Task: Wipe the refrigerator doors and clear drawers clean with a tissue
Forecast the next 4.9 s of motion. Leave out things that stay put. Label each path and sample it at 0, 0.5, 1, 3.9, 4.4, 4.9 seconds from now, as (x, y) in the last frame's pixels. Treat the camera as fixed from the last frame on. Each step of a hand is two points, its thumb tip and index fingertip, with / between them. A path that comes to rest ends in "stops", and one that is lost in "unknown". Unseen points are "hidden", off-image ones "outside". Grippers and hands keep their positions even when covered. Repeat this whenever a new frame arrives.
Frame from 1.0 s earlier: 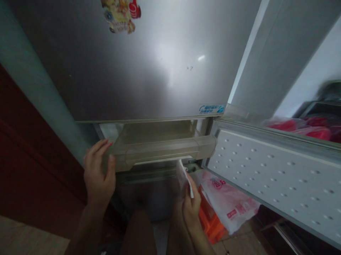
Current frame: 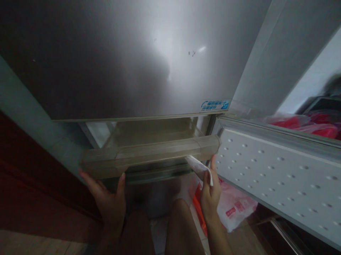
white tissue: (199, 169) (188, 156) (179, 141) (198, 201) (197, 197) (197, 192)
shallow yellowish translucent drawer: (153, 153) (154, 141) (153, 135) (155, 128) stops
left hand: (127, 173)/(80, 170) (125, 155)/(91, 151) (130, 140)/(106, 135) (161, 138)/(164, 140) stops
right hand: (206, 172)/(199, 165) (193, 161)/(187, 156) (185, 147)/(179, 145) (203, 205)/(197, 199) unknown

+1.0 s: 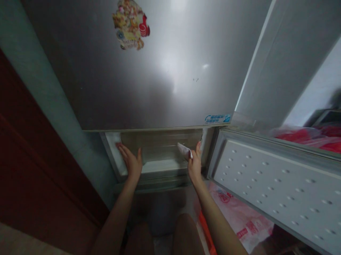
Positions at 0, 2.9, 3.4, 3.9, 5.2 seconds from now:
white tissue: (185, 151) (204, 214) (204, 209) (203, 204) (177, 154)
shallow yellowish translucent drawer: (161, 145) (163, 138) stops
left hand: (140, 148)/(120, 143) (168, 148)/(171, 150) (168, 148)/(170, 150) (167, 149)/(169, 151) (150, 152)/(152, 153)
right hand: (191, 156)/(185, 154) (210, 218)/(204, 212) unknown

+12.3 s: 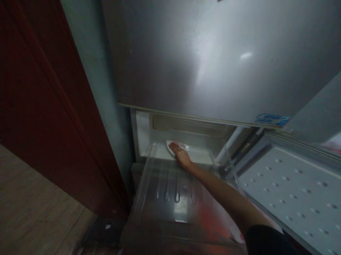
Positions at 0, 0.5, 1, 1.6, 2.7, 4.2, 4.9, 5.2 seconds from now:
white tissue: (174, 147) (163, 148) (159, 172) (162, 149) (148, 215) (150, 207) (150, 210) (151, 211)
right hand: (176, 152)/(169, 146) (163, 153)/(158, 146) (158, 178)/(151, 175) (164, 154)/(157, 151) (148, 222)/(140, 229) (154, 223)/(150, 227) (150, 220)/(142, 224) (151, 219)/(144, 224)

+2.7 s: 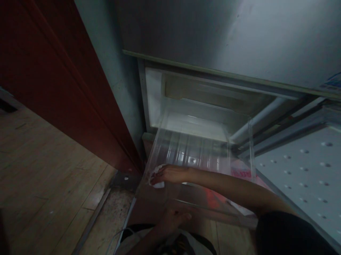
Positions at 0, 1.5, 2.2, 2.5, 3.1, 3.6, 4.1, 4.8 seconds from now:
right hand: (158, 182)/(151, 186) (163, 183)/(160, 185) (160, 180)/(153, 182) (161, 180)/(154, 183) (157, 183)/(152, 186) (160, 182)/(157, 186) (157, 182)/(151, 186) (161, 181)/(153, 187)

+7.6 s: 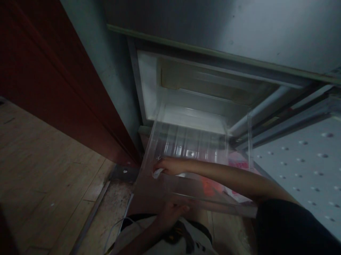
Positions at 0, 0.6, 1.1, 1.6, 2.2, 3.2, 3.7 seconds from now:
white tissue: (158, 170) (160, 172) (163, 170) (162, 163) (174, 123) (167, 126) (177, 111)
right hand: (161, 172)/(152, 176) (163, 177)/(155, 182) (167, 170)/(159, 175) (162, 169)/(155, 170) (177, 130)/(166, 127) (173, 127)/(163, 128) (181, 110)/(181, 116)

